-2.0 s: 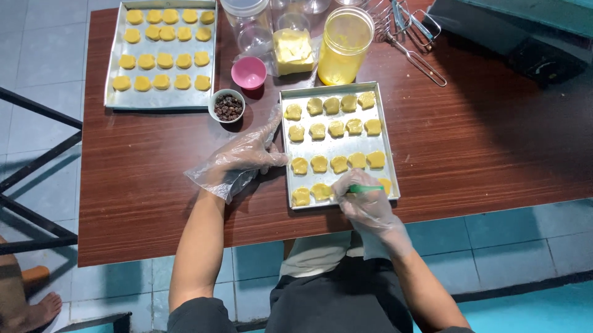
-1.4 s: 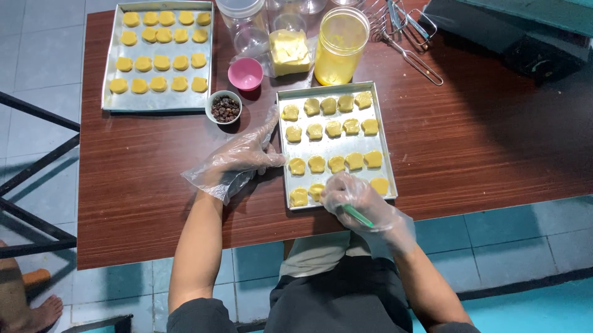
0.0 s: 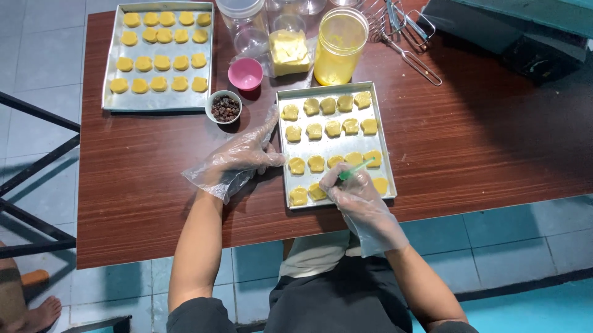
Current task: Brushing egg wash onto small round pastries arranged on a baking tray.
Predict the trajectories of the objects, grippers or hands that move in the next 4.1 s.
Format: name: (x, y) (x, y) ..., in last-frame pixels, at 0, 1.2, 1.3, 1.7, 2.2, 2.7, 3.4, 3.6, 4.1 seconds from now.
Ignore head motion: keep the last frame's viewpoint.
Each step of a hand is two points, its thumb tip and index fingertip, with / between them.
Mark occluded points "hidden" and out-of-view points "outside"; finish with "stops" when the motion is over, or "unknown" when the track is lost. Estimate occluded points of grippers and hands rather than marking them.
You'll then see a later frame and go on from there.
green-handled pastry brush: (346, 175) (348, 179) (344, 201) (351, 181) (342, 208) (345, 213) (349, 178) (348, 183) (349, 204)
right hand: (357, 179)/(353, 171) (324, 188)/(328, 186) (321, 198)/(324, 198) (332, 195)/(336, 196) (325, 195)/(329, 198) (336, 217)/(337, 220) (330, 197)/(332, 194) (333, 195)/(333, 193) (334, 200)/(336, 209)

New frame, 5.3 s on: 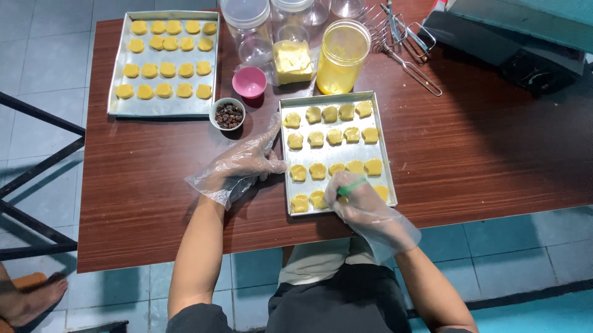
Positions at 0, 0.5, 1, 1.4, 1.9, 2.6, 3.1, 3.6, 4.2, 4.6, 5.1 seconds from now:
green-handled pastry brush: (345, 191) (343, 216) (381, 119) (372, 23) (345, 42) (345, 33) (350, 26) (353, 20) (372, 128) (367, 167) (365, 169)
right hand: (327, 198)/(333, 203) (325, 206)/(331, 210) (352, 125)/(355, 122) (360, 26)/(360, 25) (340, 51)/(358, 51) (331, 37)/(349, 46) (367, 28)/(345, 14) (371, 31)/(367, 24) (367, 110)/(364, 120) (353, 158)/(358, 163) (342, 173)/(358, 166)

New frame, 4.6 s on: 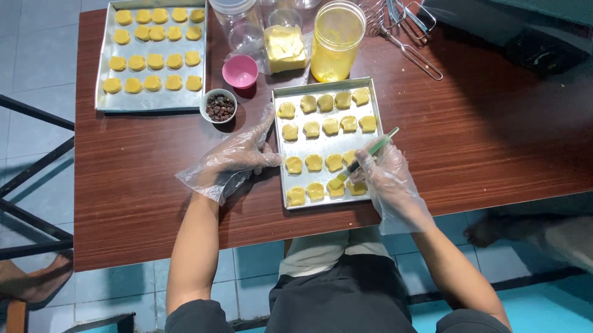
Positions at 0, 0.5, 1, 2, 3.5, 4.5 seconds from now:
green-handled pastry brush: (364, 157) (363, 159) (362, 207) (368, 203) (368, 217) (371, 205)
left hand: (280, 166)/(275, 112) (281, 165)/(274, 111) (280, 164)/(274, 109) (281, 163)/(273, 109) (281, 166)/(273, 111) (290, 184)/(275, 118)
right hand: (349, 148)/(355, 153) (338, 164)/(355, 156) (344, 199)/(342, 193) (352, 204)/(346, 201) (349, 214)/(348, 209) (351, 202)/(349, 198)

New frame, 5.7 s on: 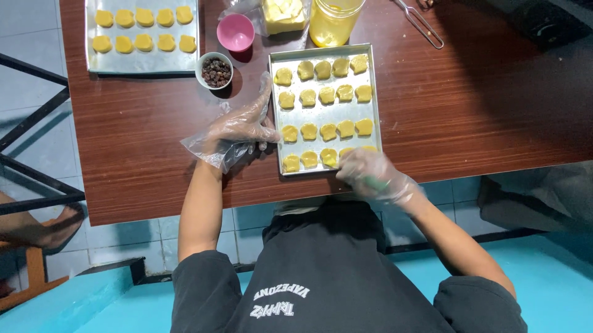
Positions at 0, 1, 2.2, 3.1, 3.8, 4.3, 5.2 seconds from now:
green-handled pastry brush: (363, 179) (362, 152) (364, 165) (353, 178) (365, 138) (363, 164) (362, 151)
right hand: (341, 177)/(342, 174) (341, 152)/(348, 154) (343, 165)/(343, 158) (344, 180)/(338, 173) (346, 137)/(353, 138) (342, 168)/(340, 166) (341, 150)/(347, 155)

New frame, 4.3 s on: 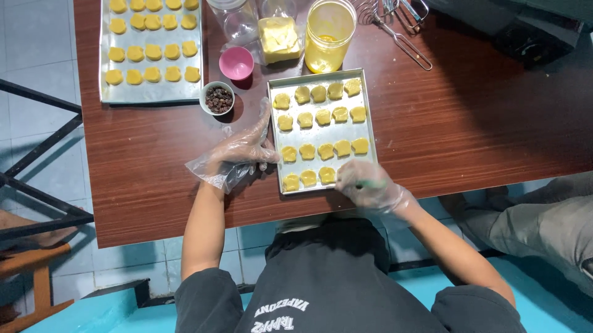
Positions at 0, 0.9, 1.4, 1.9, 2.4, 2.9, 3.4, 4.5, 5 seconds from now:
green-handled pastry brush: (359, 183) (357, 170) (356, 164) (350, 162) (355, 166) (358, 186) (352, 161) (355, 157) (357, 174)
right hand: (340, 187)/(338, 185) (338, 170)/(343, 174) (337, 169)/(346, 171) (334, 164)/(342, 168) (335, 169)/(339, 171) (339, 187)/(336, 187) (336, 167)/(343, 166) (337, 162)/(344, 160) (337, 182)/(347, 188)

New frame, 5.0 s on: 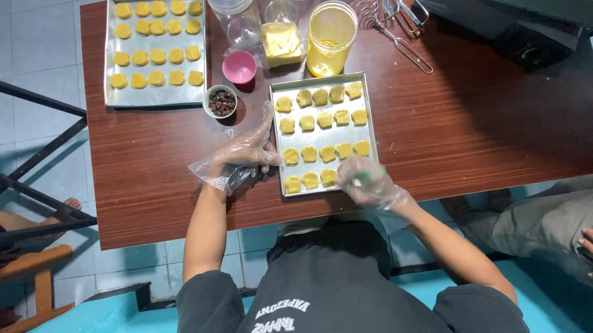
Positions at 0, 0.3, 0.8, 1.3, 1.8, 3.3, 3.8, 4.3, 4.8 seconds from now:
green-handled pastry brush: (359, 177) (361, 171) (353, 161) (347, 203) (360, 155) (346, 209) (358, 159) (357, 177) (346, 204)
right hand: (340, 185)/(349, 192) (337, 169)/(350, 156) (337, 170)/(341, 167) (336, 201)/(338, 200) (338, 161)/(346, 161) (335, 207)/(332, 202) (339, 162)/(345, 161) (339, 180)/(339, 182) (336, 203)/(331, 195)

